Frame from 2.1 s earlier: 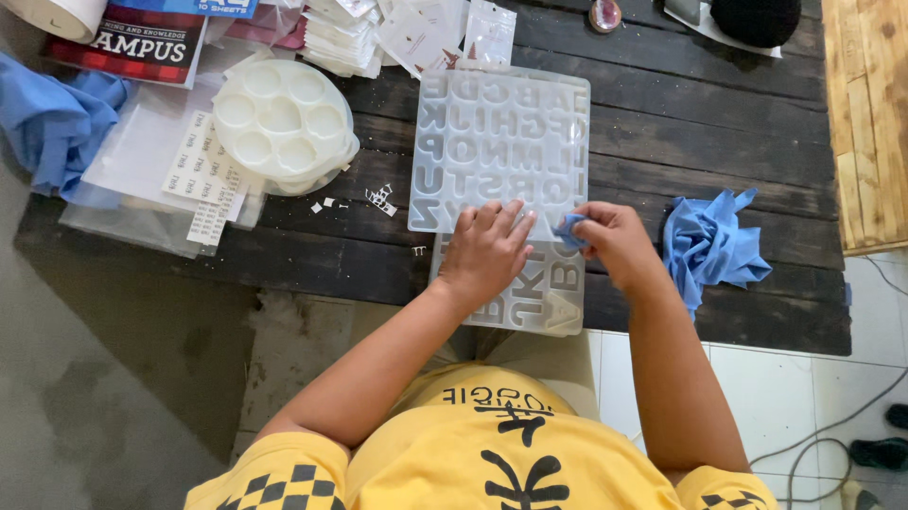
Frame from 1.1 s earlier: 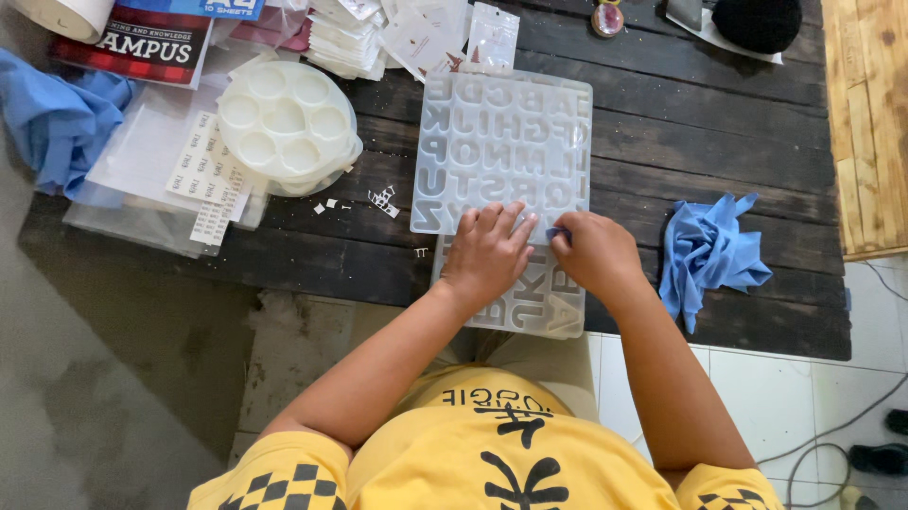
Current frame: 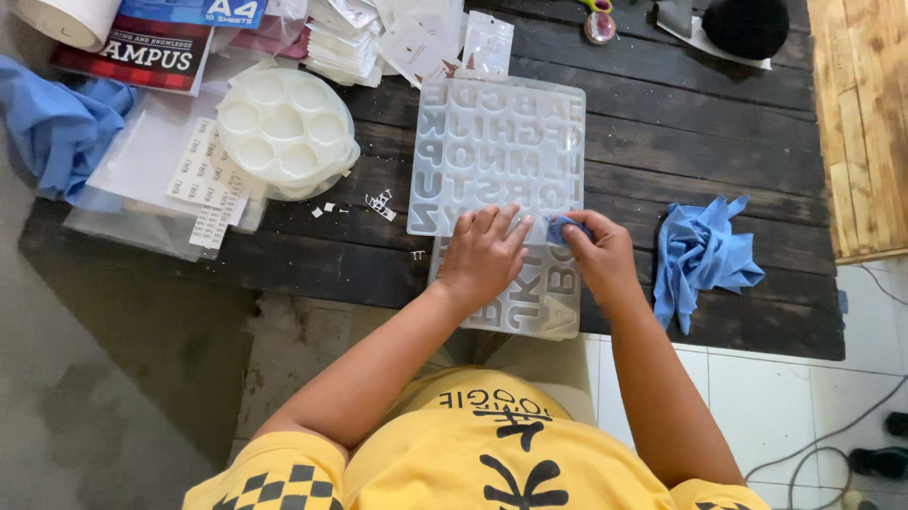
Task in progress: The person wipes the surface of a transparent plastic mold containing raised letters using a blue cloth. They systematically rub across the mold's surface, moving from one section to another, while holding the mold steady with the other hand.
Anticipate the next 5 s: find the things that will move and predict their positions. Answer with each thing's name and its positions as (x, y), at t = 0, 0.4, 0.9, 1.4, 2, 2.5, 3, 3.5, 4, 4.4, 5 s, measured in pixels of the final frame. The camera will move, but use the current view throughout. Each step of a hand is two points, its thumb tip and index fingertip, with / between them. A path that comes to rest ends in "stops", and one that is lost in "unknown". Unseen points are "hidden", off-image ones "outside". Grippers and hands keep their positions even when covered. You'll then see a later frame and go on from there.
small blue wiping cloth: (562, 229) (547, 229) (567, 235) (559, 239) (545, 216) (526, 234) (524, 221) (522, 230) (535, 222) (509, 226) (517, 213)
left hand: (524, 249)/(531, 220) (523, 252)/(529, 221) (522, 250)/(530, 221) (522, 250)/(530, 221) (517, 251)/(521, 194) (514, 257)/(518, 188) (515, 256)/(516, 188) (516, 253)/(513, 184) (503, 257)/(514, 184) (490, 246)/(510, 189) (489, 246)/(505, 182)
right hand: (568, 233)/(559, 223) (549, 236)/(546, 222) (565, 240)/(563, 235) (558, 243)/(559, 232) (541, 225)/(542, 209) (527, 242)/(529, 232) (525, 226)/(520, 214) (528, 234)/(530, 230) (539, 225)/(533, 216) (517, 235)/(521, 229) (510, 220)/(512, 204)

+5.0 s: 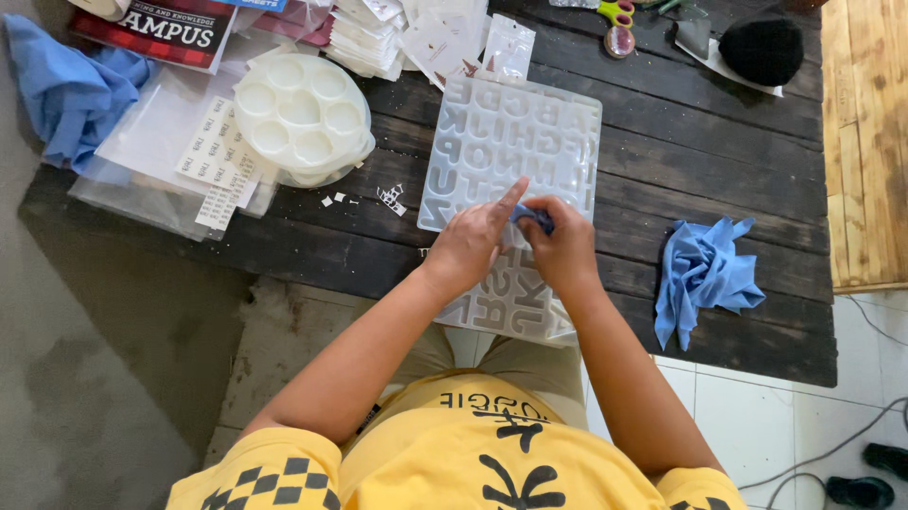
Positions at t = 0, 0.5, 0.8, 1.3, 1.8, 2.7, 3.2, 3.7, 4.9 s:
small blue wiping cloth: (529, 217) (512, 231) (523, 239) (513, 222) (563, 215) (535, 218) (555, 230) (546, 236) (513, 227)
left hand: (498, 248)/(522, 185) (498, 250)/(519, 181) (500, 251)/(521, 181) (499, 251)/(520, 182) (500, 250)/(520, 184) (501, 250)/(521, 185) (501, 248)/(521, 184) (500, 241)/(511, 191) (478, 229)/(465, 185)
right hand: (522, 224)/(525, 207) (522, 239)/(523, 232) (532, 244)/(527, 236) (516, 236)/(520, 229) (559, 218)/(557, 212) (540, 230)/(534, 216) (551, 240)/(551, 233) (540, 257)/(544, 233) (530, 237)/(518, 221)

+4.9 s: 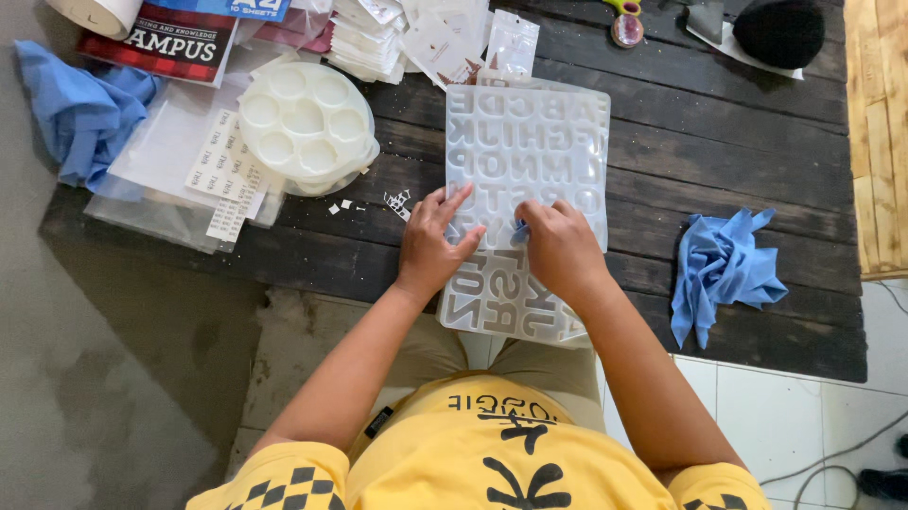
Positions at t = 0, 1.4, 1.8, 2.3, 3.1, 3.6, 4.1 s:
right hand: (538, 236)/(526, 220) (525, 228)/(515, 218) (528, 237)/(523, 230) (544, 250)/(534, 243) (536, 248)/(530, 241) (549, 227)/(541, 220) (530, 247)/(521, 241)

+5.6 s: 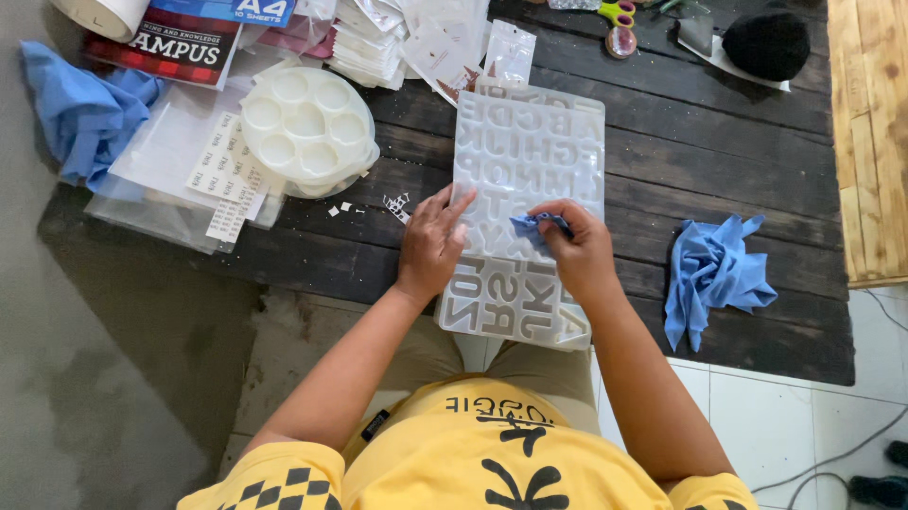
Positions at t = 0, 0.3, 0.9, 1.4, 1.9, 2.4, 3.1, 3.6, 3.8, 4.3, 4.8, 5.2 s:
small blue wiping cloth: (532, 228) (483, 222) (490, 234) (499, 223) (489, 235) (488, 246) (491, 238) (508, 259) (519, 258) (563, 232) (481, 238) (488, 240)
small translucent alphabet mold: (529, 178) (530, 178) (528, 180) (530, 180) (531, 182) (533, 185) (536, 183) (536, 185) (539, 187) (546, 192) stops
left hand: (470, 229)/(473, 194) (456, 229)/(477, 192) (454, 227)/(472, 192) (456, 228)/(476, 192) (456, 228)/(473, 191) (457, 229)/(473, 193) (458, 229)/(475, 193) (459, 231)/(475, 190) (464, 231)/(472, 190) (476, 235)/(488, 220) stops
right hand: (542, 228)/(531, 218) (492, 233)/(484, 220) (504, 242)/(493, 235) (512, 234)/(502, 223) (502, 244)/(494, 236) (504, 255)/(494, 250) (501, 247)/(496, 240) (512, 260)/(512, 256) (525, 261)/(527, 259) (575, 240)/(565, 231) (496, 245)/(486, 241) (501, 253)/(500, 247)

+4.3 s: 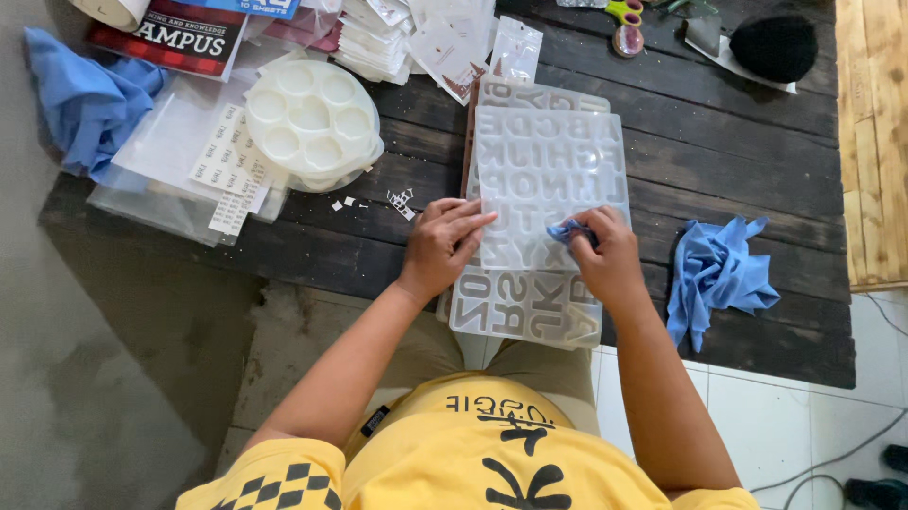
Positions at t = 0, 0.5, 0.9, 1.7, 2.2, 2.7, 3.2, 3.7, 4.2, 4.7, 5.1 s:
small blue wiping cloth: (566, 231) (484, 236) (491, 238) (519, 229) (499, 234) (516, 236) (500, 241) (511, 254) (505, 250) (499, 258) (546, 240)
left hand: (479, 232)/(491, 218) (474, 226)/(492, 210) (478, 230)/(489, 215) (479, 229)/(489, 217) (487, 234)/(489, 217) (486, 233)/(488, 217) (483, 229)/(489, 217) (481, 229)/(490, 215) (488, 238)/(489, 215) (489, 249)/(490, 216) (489, 247)/(489, 216)
right hand: (579, 239)/(568, 230) (499, 243)/(489, 238) (504, 251)/(503, 245) (534, 238)/(525, 226) (508, 249)/(502, 244) (529, 245)/(526, 240) (508, 259)/(500, 250) (520, 272)/(517, 265) (530, 262)/(510, 250) (513, 268)/(512, 266) (563, 241)/(546, 238)

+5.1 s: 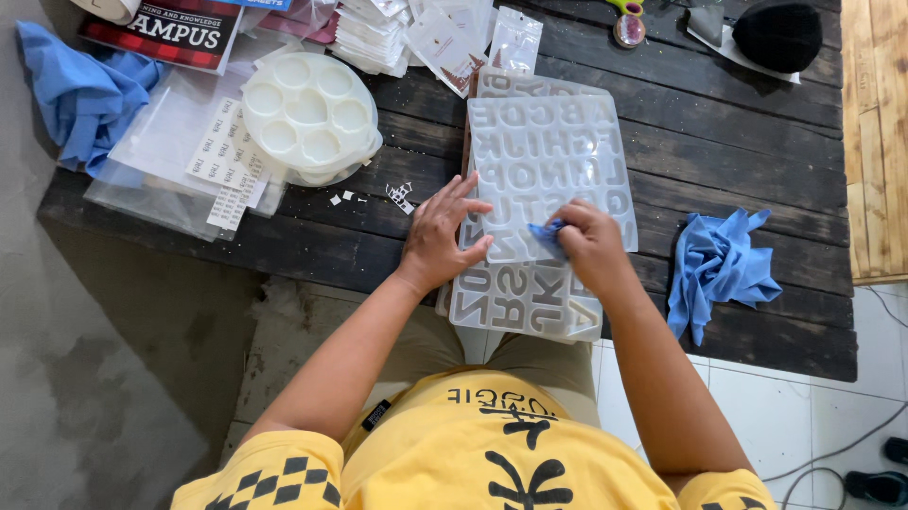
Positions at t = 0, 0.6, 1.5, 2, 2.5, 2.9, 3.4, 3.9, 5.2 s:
small blue wiping cloth: (548, 234) (502, 257) (533, 239) (506, 249) (492, 253) (492, 255) (508, 245) (491, 234) (494, 240)
right hand: (565, 235)/(548, 232) (514, 274)/(519, 260) (551, 240)/(531, 223) (513, 254)/(510, 249) (504, 261)/(499, 262) (508, 263)/(503, 262) (520, 257)/(517, 255) (511, 243)/(499, 239) (507, 254)/(499, 243)

